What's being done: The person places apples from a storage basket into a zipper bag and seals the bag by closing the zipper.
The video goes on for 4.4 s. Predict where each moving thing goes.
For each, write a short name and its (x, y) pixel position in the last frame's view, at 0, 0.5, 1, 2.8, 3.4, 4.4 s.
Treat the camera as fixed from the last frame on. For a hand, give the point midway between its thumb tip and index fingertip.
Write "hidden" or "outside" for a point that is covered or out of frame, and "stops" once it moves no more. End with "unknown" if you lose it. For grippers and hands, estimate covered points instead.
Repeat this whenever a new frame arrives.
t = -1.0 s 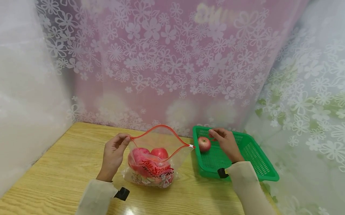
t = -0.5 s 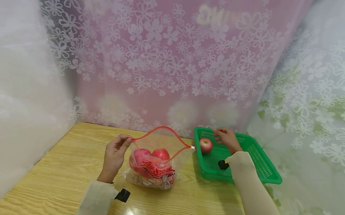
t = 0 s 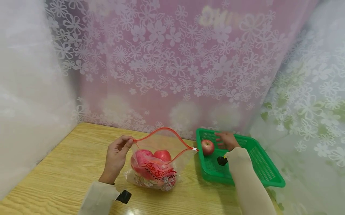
red apple: (208, 148) (208, 148) (207, 148) hidden (213, 135) (191, 125)
right hand: (219, 133) (219, 137) (214, 142) unknown

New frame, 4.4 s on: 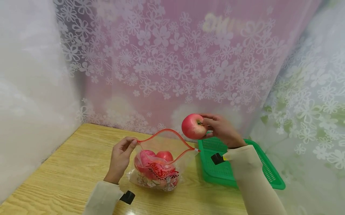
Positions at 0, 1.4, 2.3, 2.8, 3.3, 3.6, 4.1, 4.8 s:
red apple: (194, 127) (172, 161) stops
left hand: (141, 141) (141, 142) (141, 141) (141, 141) (142, 140) (140, 139) (140, 136) (179, 148)
right hand: (200, 118) (179, 134) (186, 139) (195, 157) (198, 158) (197, 156) (194, 151) (193, 152)

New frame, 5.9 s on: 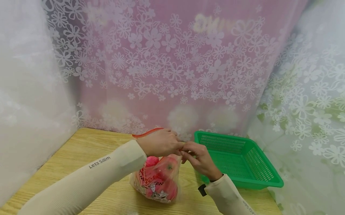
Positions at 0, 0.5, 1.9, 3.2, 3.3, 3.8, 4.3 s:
red apple: (169, 167) (170, 165) (175, 164) (169, 172) (169, 170) (166, 162) (165, 160)
left hand: (184, 155) (169, 148) (134, 139) (138, 138) (139, 138) (140, 139) (140, 141)
right hand: (184, 153) (190, 147) (202, 147) (192, 141) (191, 140) (188, 142) (187, 146)

